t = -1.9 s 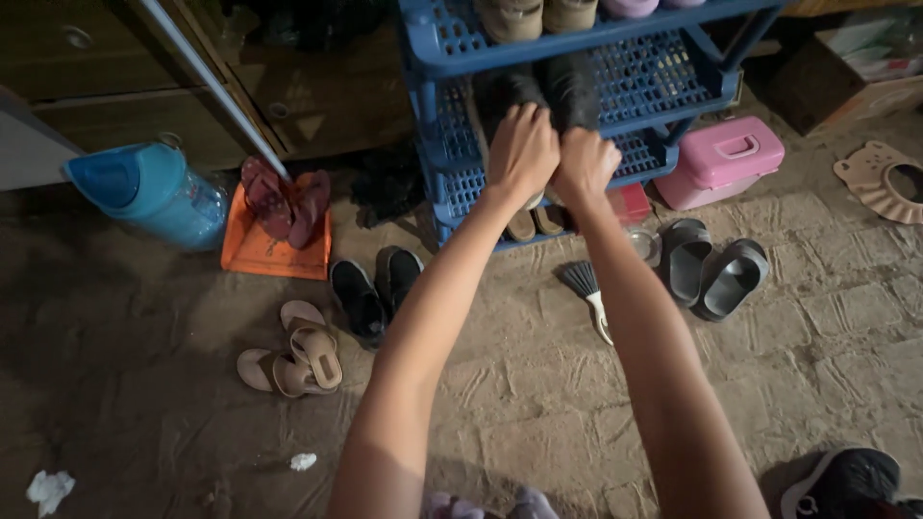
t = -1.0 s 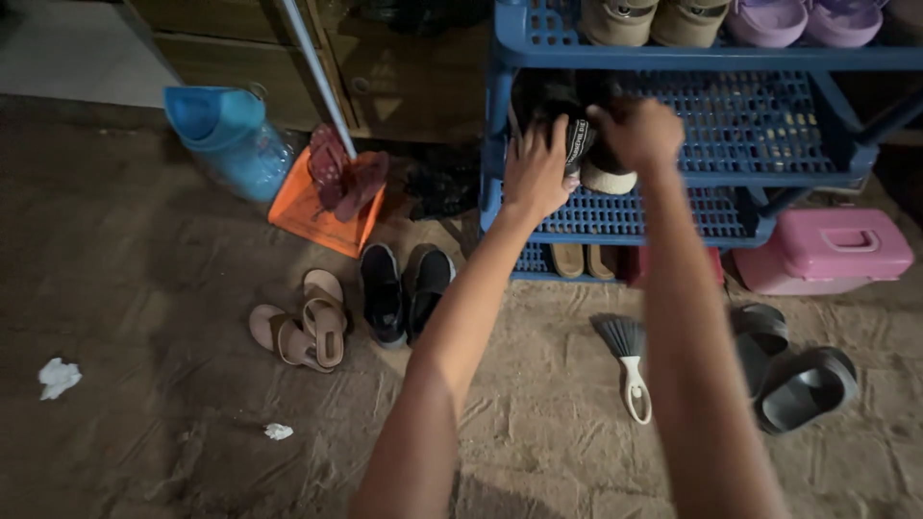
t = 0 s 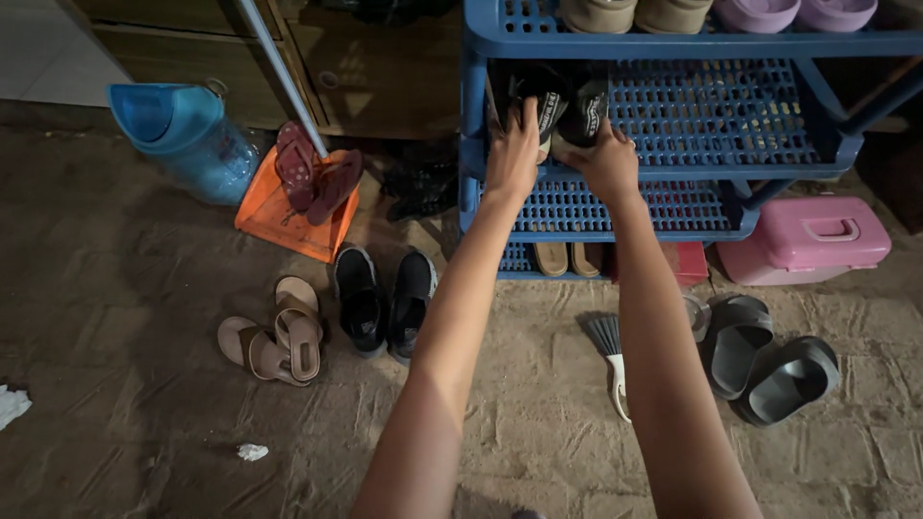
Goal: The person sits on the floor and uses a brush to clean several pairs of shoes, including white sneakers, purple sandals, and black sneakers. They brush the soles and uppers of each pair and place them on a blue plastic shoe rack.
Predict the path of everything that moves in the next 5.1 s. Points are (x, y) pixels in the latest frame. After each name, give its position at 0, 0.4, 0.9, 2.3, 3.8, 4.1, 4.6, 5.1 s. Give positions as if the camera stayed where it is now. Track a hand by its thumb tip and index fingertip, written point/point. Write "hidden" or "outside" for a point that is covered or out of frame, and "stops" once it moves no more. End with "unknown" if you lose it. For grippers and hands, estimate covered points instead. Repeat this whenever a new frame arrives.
black sneaker with white sole: (528, 110) (528, 105) (522, 85) hidden hidden hidden hidden hidden
black sneaker with white sole: (581, 112) (578, 112) (581, 89) hidden hidden hidden hidden hidden
black slip-on shoe with gray sole: (361, 300) (361, 300) (361, 300) (432, 320) (453, 286) (453, 302) (466, 295) (510, 318)
black slip-on shoe with gray sole: (412, 300) (412, 300) (412, 300) (483, 345) (627, 347) (632, 339) (583, 317) (546, 341)
left hand: (539, 153)/(529, 98) (526, 156)/(519, 104) (508, 245)/(512, 230) (433, 367)/(447, 347) (442, 284)/(464, 274) (438, 294)/(458, 280) (438, 297)/(455, 285) (493, 292)/(503, 306)
right hand: (560, 157)/(587, 128) (567, 168)/(609, 131) (585, 217)/(597, 205) (488, 396)/(509, 381) (656, 333)/(641, 305) (636, 318)/(622, 298) (627, 312)/(605, 292) (568, 334)/(578, 312)

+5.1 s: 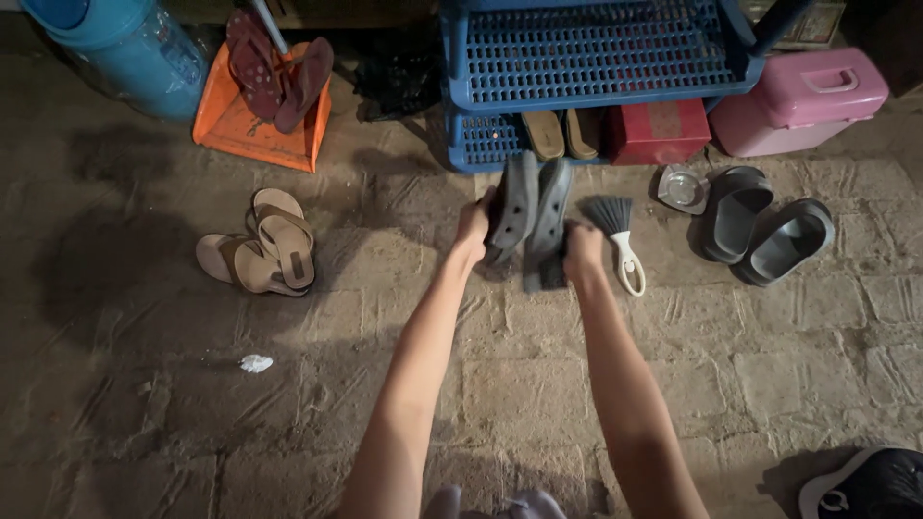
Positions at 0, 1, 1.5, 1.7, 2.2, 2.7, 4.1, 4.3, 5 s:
black slip-on shoe with gray sole: (511, 211) (453, 241) (482, 232) (448, 206) (474, 195) (515, 199) (520, 170) (527, 162) (594, 142)
black slip-on shoe with gray sole: (551, 223) (605, 257) (604, 219) (640, 221) (605, 186) (573, 209) (586, 167) (598, 157) (683, 139)
left hand: (492, 185)/(502, 201) (448, 209)/(465, 197) (470, 227)/(481, 212) (443, 200)/(452, 190) (457, 200)/(471, 188) (489, 196)/(504, 199) (569, 199)/(549, 200) (574, 189)/(557, 191) (646, 163)/(624, 159)
right hand: (568, 223)/(577, 201) (614, 249)/(603, 236) (604, 213)/(601, 196) (616, 197)/(621, 183) (643, 200)/(621, 185) (592, 207)/(589, 204) (591, 177)/(586, 190) (599, 173)/(592, 182) (646, 209)/(647, 203)

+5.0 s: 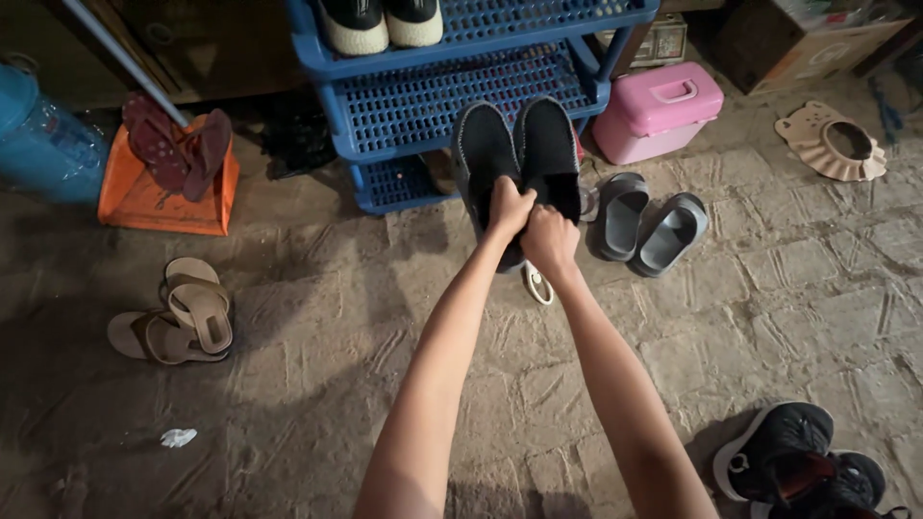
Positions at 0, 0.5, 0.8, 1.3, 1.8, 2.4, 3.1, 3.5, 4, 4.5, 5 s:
black slip-on shoe with gray sole: (487, 173) (521, 21) (515, 5) (500, 11) outside outside outside (487, 26) stops
black slip-on shoe with gray sole: (548, 164) (588, 21) outside outside outside outside outside (542, 14) (542, 14) (542, 14) hidden
gray slide sandal: (620, 216) (620, 216) (620, 216) (620, 216) (620, 216) (620, 216) (620, 216) (620, 216) (620, 216) (620, 216) (627, 255)
gray slide sandal: (671, 234) (671, 234) (671, 234) (671, 234) (671, 234) (671, 234) (671, 234) (671, 234) (671, 234) (671, 234) (669, 267)
left hand: (533, 186)/(516, 184) (571, 94)/(565, 82) (573, 99)/(548, 51) (530, 65)/(516, 25) (516, 42)/outside (514, 27)/outside (514, 17)/outside (583, 77)/(564, 75) (611, 206)/(617, 194) (612, 275)/(617, 259) (607, 312)/(606, 305)
right hand: (534, 227)/(536, 221) (576, 103)/(581, 99) (571, 49)/(572, 49) (541, 21)/(549, 20) (538, 16)/outside (539, 33)/outside (544, 33)/outside (617, 104)/(644, 74) (696, 242)/(711, 222) (634, 284)/(644, 270) (634, 293)/(645, 300)

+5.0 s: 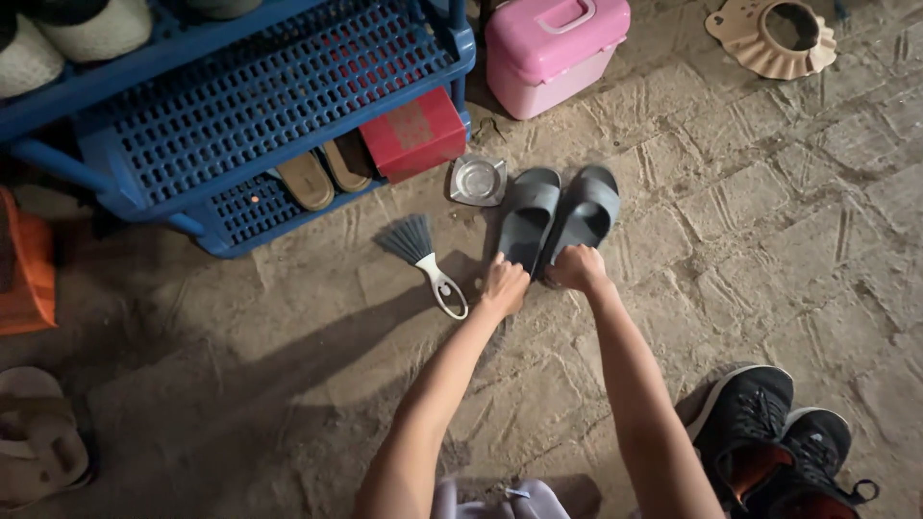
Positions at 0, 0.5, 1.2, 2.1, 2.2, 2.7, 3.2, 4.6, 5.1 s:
gray slide sandal: (526, 223) (509, 244) (509, 249) (499, 208) (496, 207) (434, 193) (380, 190) (407, 196) (407, 201)
gray slide sandal: (583, 223) (558, 251) stops
small brush with white handle: (427, 264) (434, 287) (558, 204) (530, 144) (503, 163) (519, 162) (463, 128) (421, 211) (453, 226)
left hand: (521, 289)/(519, 282) (424, 229)/(426, 218) (480, 212)/(512, 230) (485, 215)/(492, 210) (489, 212)/(489, 204) (442, 190)/(439, 176) (410, 201)/(408, 183) (376, 187)/(386, 169) (381, 191)/(393, 186)
right hand: (548, 262)/(562, 266) (433, 277)/(446, 265) (551, 214)/(573, 206) (562, 194)/(557, 153) (542, 211)/(534, 166) (557, 203)/(543, 165) (518, 180)/(520, 136) (471, 226)/(452, 191) (483, 249)/(476, 213)

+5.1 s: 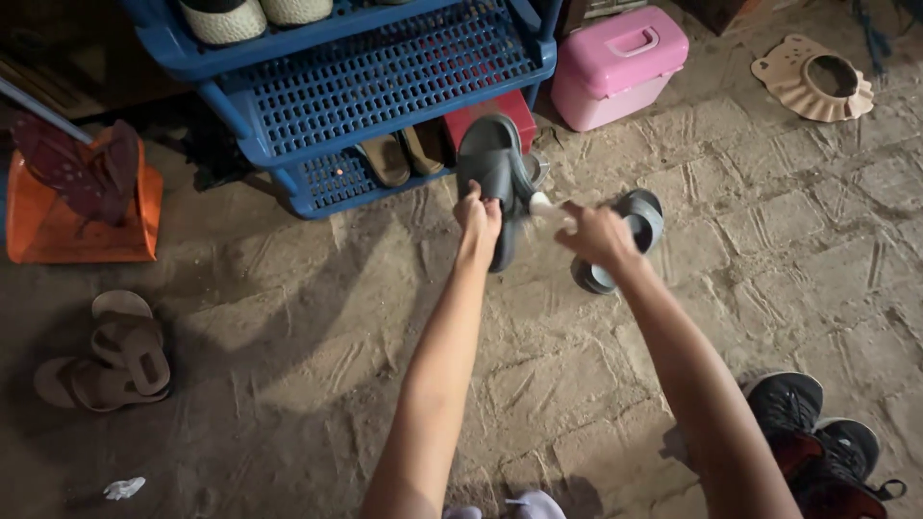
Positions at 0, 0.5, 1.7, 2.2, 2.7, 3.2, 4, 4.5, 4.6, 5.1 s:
gray slide sandal: (490, 185) (482, 166) (494, 163) (488, 156) (480, 154) (475, 150) (490, 147) (495, 153) (500, 149) (497, 165)
small brush with white handle: (538, 203) (569, 134) (536, 178) (502, 186) (525, 169) (525, 185) (523, 161) (575, 153) (624, 135) (610, 139)
left hand: (466, 176)/(474, 175) (462, 172)/(473, 162) (448, 135)/(451, 141) (467, 128)/(467, 139) (441, 133)/(446, 140) (441, 139)/(444, 142) (506, 167)/(493, 155) (493, 163)/(483, 146) (479, 156)/(471, 144) (440, 177)/(459, 175)
right hand: (565, 222)/(561, 192) (551, 204)/(574, 186) (559, 209)/(560, 178) (518, 210)/(532, 183) (554, 197)/(560, 166) (553, 206)/(555, 176) (543, 186)/(558, 167) (584, 174)/(596, 164) (623, 158)/(637, 155) (618, 166)/(631, 161)

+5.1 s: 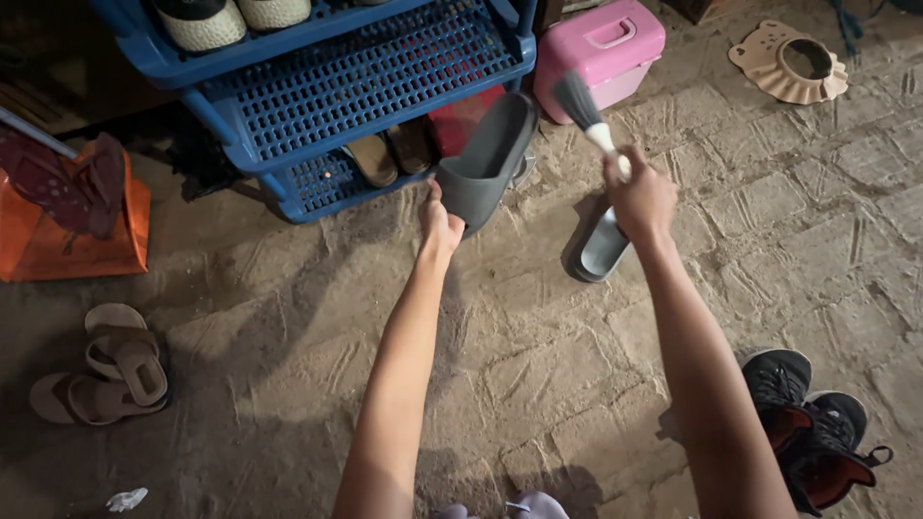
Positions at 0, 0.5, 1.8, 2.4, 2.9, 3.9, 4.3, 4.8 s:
gray slide sandal: (485, 163) (478, 162) (503, 258) stops
gray slide sandal: (606, 238) (606, 238) (576, 167) (546, 148) (524, 145) (524, 165) (507, 165) (585, 166)
small brush with white handle: (596, 131) (519, 209) (606, 169) (601, 148) (670, 159) (599, 176) (668, 142) (636, 107)
left hand: (428, 178)/(447, 175) (415, 175)/(427, 180) (547, 191)/(549, 169) (537, 152)/(554, 161) (516, 141)/(516, 146) (548, 166)/(520, 144) (534, 159)/(508, 143) (594, 178)/(568, 165)
right hand: (605, 158)/(618, 153) (561, 215)/(559, 195) (574, 192)/(585, 176) (586, 181)/(578, 158) (672, 185)/(702, 183) (617, 191)/(620, 177) (671, 161)/(682, 182) (614, 160)/(624, 150)

